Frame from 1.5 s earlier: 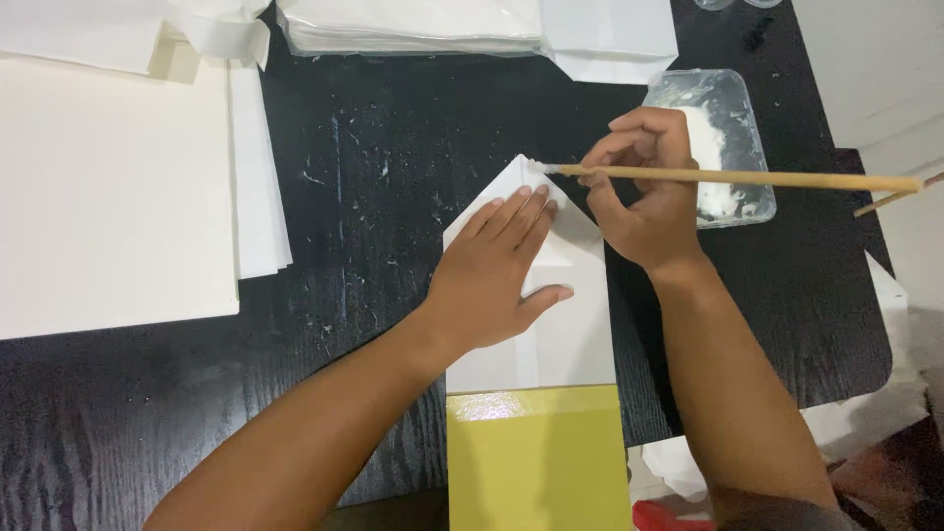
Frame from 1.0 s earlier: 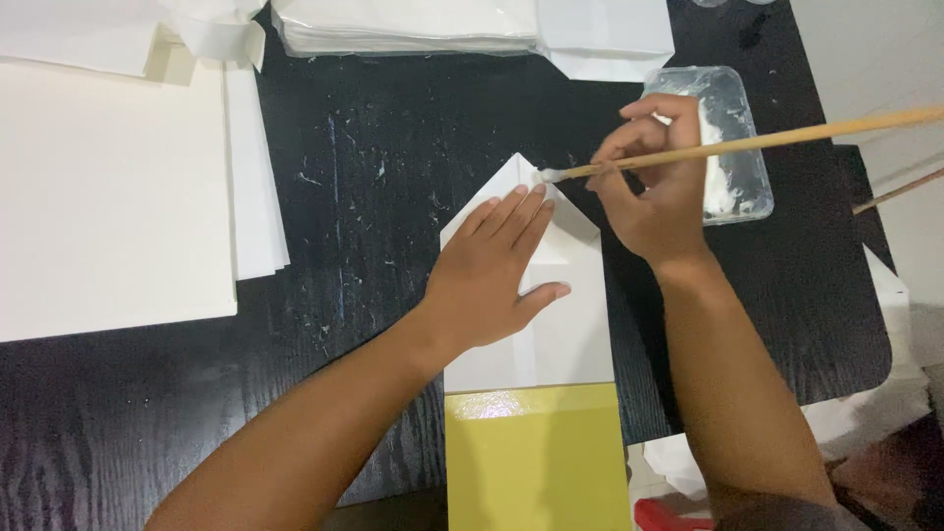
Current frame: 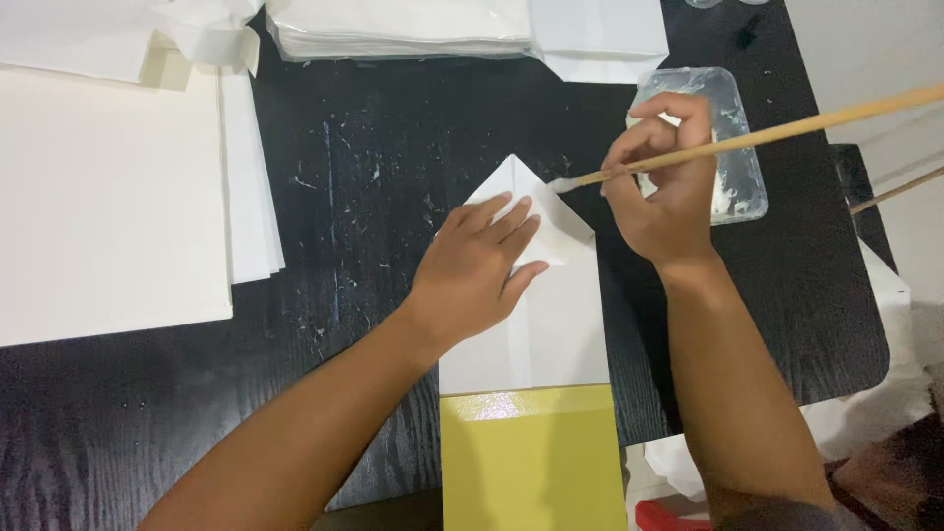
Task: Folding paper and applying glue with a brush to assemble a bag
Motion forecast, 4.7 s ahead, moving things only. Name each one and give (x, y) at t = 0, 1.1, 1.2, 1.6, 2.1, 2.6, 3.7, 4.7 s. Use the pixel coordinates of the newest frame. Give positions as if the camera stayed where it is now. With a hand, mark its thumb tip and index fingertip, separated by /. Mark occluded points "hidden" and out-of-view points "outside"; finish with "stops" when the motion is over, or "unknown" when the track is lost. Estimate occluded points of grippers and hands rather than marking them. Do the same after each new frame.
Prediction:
long wooden glue brush: (746, 140) (742, 151) (710, 155) (764, 113) (728, 103) (711, 131) (874, 101) (717, 95)
left hand: (542, 266)/(537, 220) (545, 275)/(538, 217) (542, 275)/(538, 216) (545, 273)/(534, 219) (545, 272)/(531, 223) (548, 273)/(532, 220) (544, 274)/(546, 217) (509, 242)/(473, 177)
right hand: (610, 161)/(639, 123) (598, 160)/(624, 114) (583, 158)/(599, 116) (620, 157)/(643, 122) (592, 137)/(614, 112) (587, 136)/(608, 113) (921, 88)/(899, 56) (699, 145)/(727, 96)

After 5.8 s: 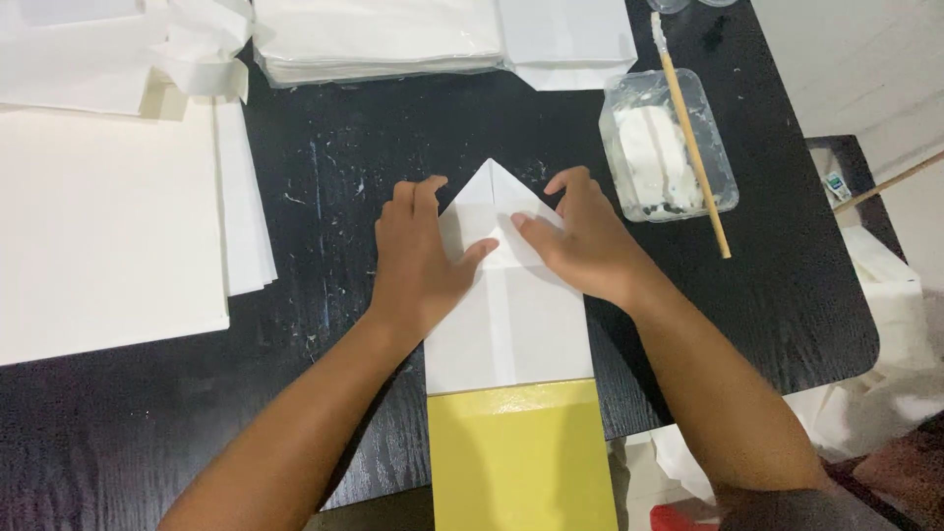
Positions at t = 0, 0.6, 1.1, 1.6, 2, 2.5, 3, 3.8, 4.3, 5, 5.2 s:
white paper bag with yellow board insert: (507, 342) (504, 339) (508, 362) stops
left hand: (486, 238)/(439, 177) (488, 242)/(437, 160) (478, 236)/(449, 164) (472, 251)/(489, 185) (488, 240)/(484, 169) (483, 258)/(474, 177) (477, 243)/(468, 177) (476, 247)/(458, 237) (479, 255)/(458, 245) (464, 286)/(471, 207) (467, 292)/(474, 202)
right hand: (525, 220)/(552, 194) (499, 231)/(532, 146) (486, 272)/(486, 164) (504, 252)/(504, 152) (513, 233)/(509, 148) (514, 228)/(508, 149) (498, 233)/(504, 147) (512, 215)/(505, 154) (506, 225)/(505, 148) (525, 202)/(507, 158) (501, 254)/(504, 156)

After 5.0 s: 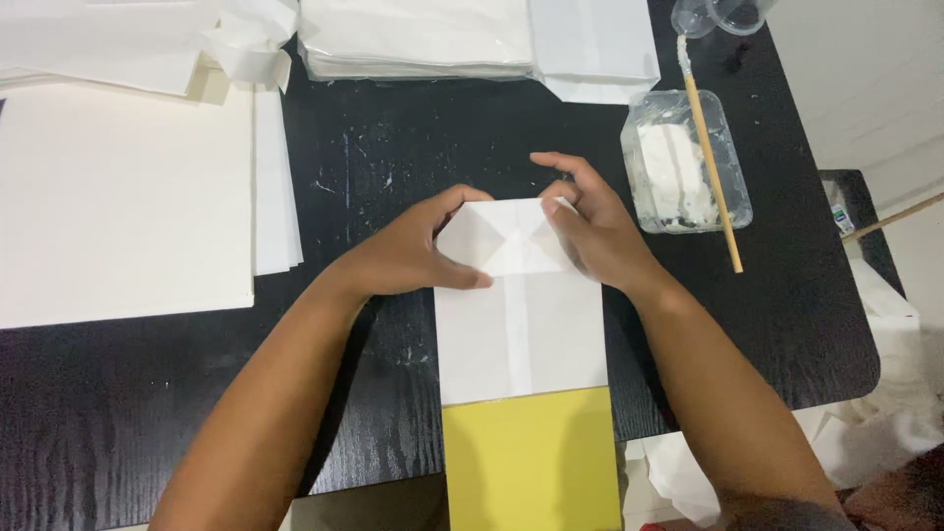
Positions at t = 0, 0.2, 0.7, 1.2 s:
left hand: (488, 281)/(498, 207) (491, 287)/(502, 202) (501, 265)/(506, 210) (474, 205)/(497, 191)
right hand: (550, 206)/(534, 163) (523, 254)/(532, 161) (527, 239)/(530, 161) (544, 204)/(546, 147)

